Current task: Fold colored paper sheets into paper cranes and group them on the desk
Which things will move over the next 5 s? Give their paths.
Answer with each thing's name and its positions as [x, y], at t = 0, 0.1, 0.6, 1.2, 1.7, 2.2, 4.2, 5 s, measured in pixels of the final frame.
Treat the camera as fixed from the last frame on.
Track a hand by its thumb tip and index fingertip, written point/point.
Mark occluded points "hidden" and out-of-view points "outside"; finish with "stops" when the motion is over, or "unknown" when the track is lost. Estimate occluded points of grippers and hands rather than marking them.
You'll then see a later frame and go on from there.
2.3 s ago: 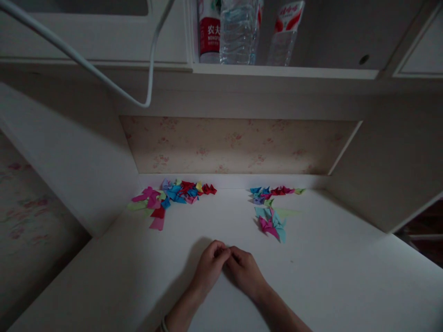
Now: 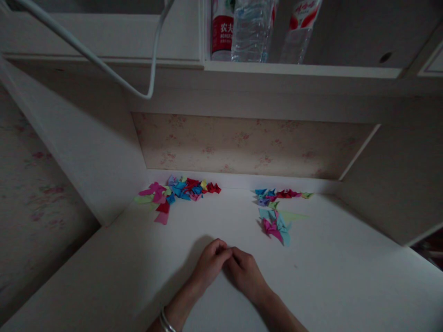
right hand: [228, 253]/[224, 261] [228, 254]/[224, 262] [228, 255]/[224, 261] [228, 254]/[223, 260] [228, 255]/[223, 260] [228, 255]/[223, 261] [196, 201]/[197, 197] [196, 198]/[196, 198]

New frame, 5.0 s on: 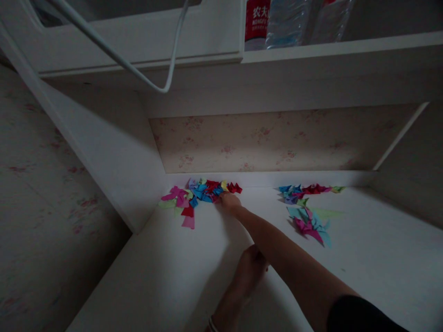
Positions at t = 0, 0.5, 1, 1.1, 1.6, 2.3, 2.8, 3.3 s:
small pink paper crane: [219, 198] [240, 218] [267, 245] [266, 244] stops
left hand: [271, 256]/[271, 261] [262, 244]/[260, 247] [264, 238]/[264, 245] [261, 238]/[262, 243] stops
right hand: [220, 200]/[219, 200] [248, 219]/[246, 222] [273, 241]/[274, 244] [273, 239]/[273, 243] stops

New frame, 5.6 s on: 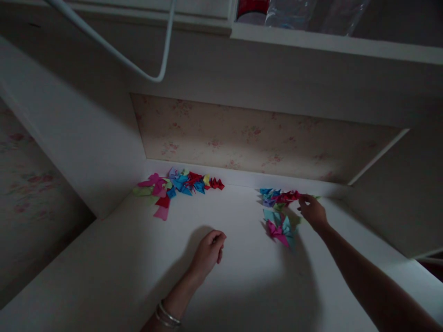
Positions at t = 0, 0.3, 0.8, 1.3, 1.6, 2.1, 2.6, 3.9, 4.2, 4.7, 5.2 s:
large red paper crane: [195, 178] [195, 178] [195, 178] [195, 178] [195, 178] [195, 178] hidden [241, 258] [233, 250] [234, 249] [236, 247]
left hand: [225, 235]/[226, 241] [227, 238]/[227, 244] [232, 245]/[232, 250] [233, 246]/[234, 251] [232, 246]/[234, 251] [227, 237]/[228, 242] unknown
right hand: [299, 199]/[298, 197] [278, 222]/[275, 218] [235, 256]/[228, 257] [234, 256]/[226, 257] [234, 257]/[226, 257] [234, 256]/[227, 260] [234, 250]/[229, 255] [253, 247]/[239, 240] [243, 250]/[235, 244] [242, 250]/[236, 252] [245, 247]/[240, 252]

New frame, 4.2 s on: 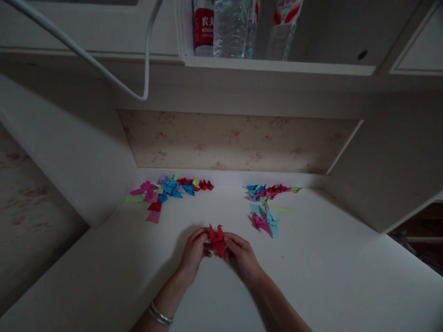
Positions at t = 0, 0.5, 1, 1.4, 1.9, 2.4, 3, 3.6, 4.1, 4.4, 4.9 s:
large red paper crane: [217, 240] [218, 239] [220, 236] [221, 236] [220, 236] [218, 234] [219, 240] [224, 233] [223, 235] stops
left hand: [211, 235]/[215, 233] [212, 232]/[219, 232] [216, 234]/[220, 235] [215, 231]/[216, 233] [225, 245]/[225, 235] [214, 234]/[213, 233] [218, 241]/[218, 236] [215, 235]/[217, 231] [217, 237]/[220, 234] stops
right hand: [225, 237]/[219, 234] [225, 238]/[220, 241] [227, 235]/[223, 240] [228, 234]/[224, 240] [227, 236]/[224, 239] [235, 231]/[228, 227] [222, 244]/[218, 236] [228, 236]/[225, 238] stops

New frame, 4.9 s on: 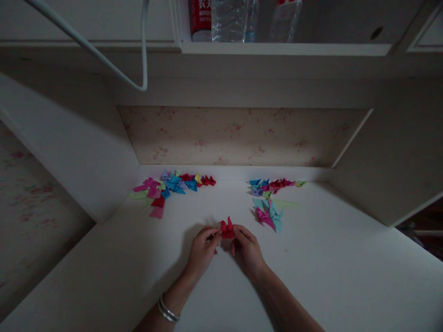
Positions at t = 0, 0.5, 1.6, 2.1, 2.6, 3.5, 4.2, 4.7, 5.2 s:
large red paper crane: [227, 231] [227, 229] [225, 231] [294, 222] [300, 229] [296, 223] [289, 222] stops
left hand: [221, 233]/[224, 232] [222, 233]/[225, 232] [220, 231]/[221, 231] [288, 215]/[288, 217] [295, 221]/[294, 224] [292, 216]/[290, 218] [286, 215]/[285, 214] [275, 205]/[273, 205] [276, 209]/[273, 210]

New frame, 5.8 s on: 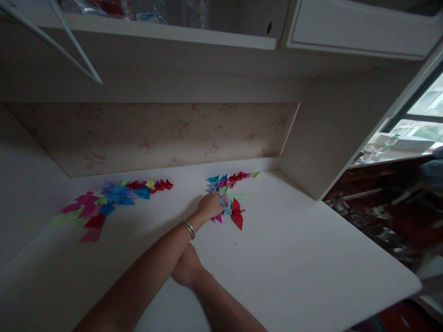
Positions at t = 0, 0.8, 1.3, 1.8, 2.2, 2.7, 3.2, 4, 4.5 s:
left hand: [223, 205]/[223, 203] [222, 210]/[226, 209] [217, 210]/[223, 206] [152, 244]/[154, 241] [154, 251]/[159, 249] stops
right hand: [166, 256]/[158, 256] [167, 255]/[158, 253] [168, 255]/[160, 253] [164, 251]/[162, 262] [161, 251]/[160, 264] [160, 253]/[160, 265] [158, 258]/[155, 267] stops

